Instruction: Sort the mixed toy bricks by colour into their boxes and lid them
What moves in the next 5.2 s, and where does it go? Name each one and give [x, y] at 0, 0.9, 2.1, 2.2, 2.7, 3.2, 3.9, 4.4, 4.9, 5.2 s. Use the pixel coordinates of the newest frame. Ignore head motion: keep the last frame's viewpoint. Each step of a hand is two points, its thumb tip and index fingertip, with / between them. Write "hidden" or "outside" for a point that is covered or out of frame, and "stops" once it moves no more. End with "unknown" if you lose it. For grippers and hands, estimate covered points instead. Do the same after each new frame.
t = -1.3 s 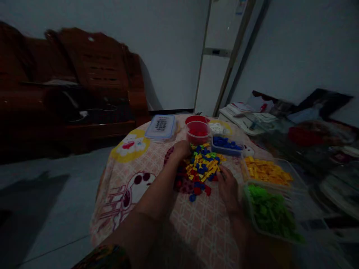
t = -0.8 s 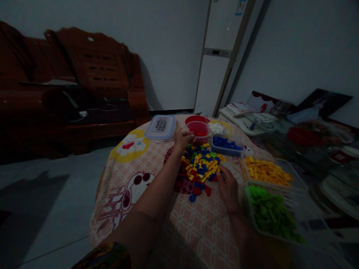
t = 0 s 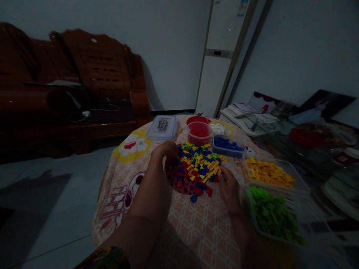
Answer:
left hand: [176, 160]/[176, 158] [192, 136]/[191, 136] [180, 156]/[182, 154] [184, 151]/[185, 149] [190, 136]/[189, 130] [172, 165]/[171, 160] [180, 145]/[180, 143] [189, 151]/[190, 145] [197, 153]/[198, 149] [201, 152]/[203, 149]

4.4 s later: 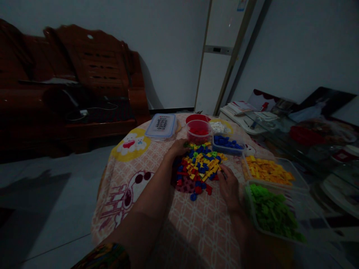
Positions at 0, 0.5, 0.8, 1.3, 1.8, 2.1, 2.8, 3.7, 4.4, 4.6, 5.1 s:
clear box of green bricks: [283, 214] [283, 214] [283, 214] [283, 214] [283, 214] [283, 214] [287, 212] [263, 207] [247, 194] stops
left hand: [189, 150]/[190, 144] [197, 151]/[197, 148] [201, 150]/[203, 148] [210, 151]/[213, 135] unknown
right hand: [220, 171]/[218, 165] [221, 170]/[220, 163] [222, 171]/[222, 163] [221, 184]/[218, 172] [224, 187]/[219, 174] [230, 189]/[226, 174] [252, 188]/[246, 180] [232, 182]/[224, 175] [295, 208]/[288, 199] [291, 206]/[285, 199] [288, 202]/[282, 197]

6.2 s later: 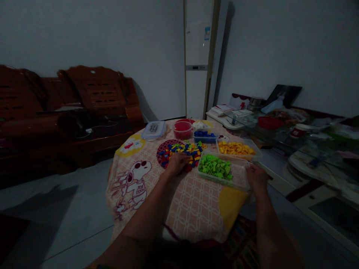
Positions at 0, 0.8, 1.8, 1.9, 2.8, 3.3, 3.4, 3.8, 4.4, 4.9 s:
left hand: [188, 161]/[190, 159] [175, 167]/[182, 163] [174, 158]/[175, 154] [175, 158]/[176, 155] [196, 158]/[199, 155] [182, 157]/[184, 156] [188, 158]/[190, 158] [191, 160]/[193, 159] [198, 157]/[199, 155] [202, 153]/[205, 150]
right hand: [247, 167]/[246, 166] [247, 167]/[246, 166] [247, 167]/[246, 166] [247, 167]/[246, 166] [247, 167]/[246, 166] [247, 166]/[245, 166] [247, 166]/[246, 166] [246, 166]/[245, 166] [244, 165]/[243, 164] [231, 164]/[230, 158]

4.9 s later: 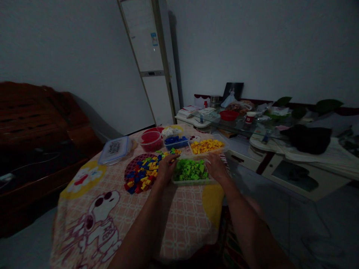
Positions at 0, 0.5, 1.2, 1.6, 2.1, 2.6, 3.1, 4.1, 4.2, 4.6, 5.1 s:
left hand: [176, 161]/[179, 156] [173, 160]/[176, 161] [177, 161]/[178, 161] [173, 159]/[176, 155] [176, 156]/[178, 152] [170, 163]/[173, 160] [167, 164]/[171, 163] [172, 158]/[175, 154] [161, 154]/[163, 151] [164, 164]/[168, 161] [153, 167]/[155, 168]

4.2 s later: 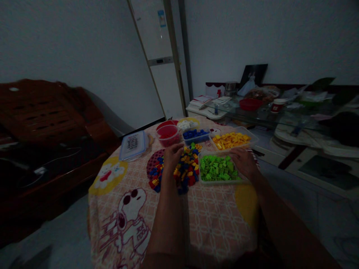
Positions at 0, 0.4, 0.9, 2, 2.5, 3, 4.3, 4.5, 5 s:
left hand: [184, 149]/[185, 146] [186, 159]/[189, 156] [175, 163]/[177, 163] [194, 155]/[194, 153] [175, 158]/[179, 155] [177, 158]/[178, 156] [197, 154]/[198, 152] [209, 157]/[210, 155] [168, 162]/[170, 160]

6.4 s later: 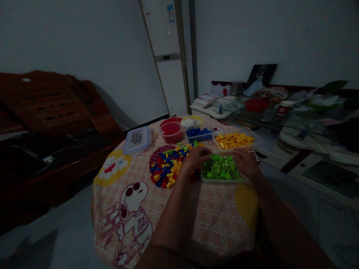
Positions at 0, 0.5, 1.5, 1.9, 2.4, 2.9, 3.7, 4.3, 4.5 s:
left hand: [210, 158]/[211, 155] [172, 159]/[172, 160] [174, 161]/[178, 158] [179, 152]/[179, 149] [208, 154]/[211, 152] [170, 155]/[171, 147] [174, 151]/[177, 149] [209, 155]/[212, 154] [191, 150]/[193, 147]

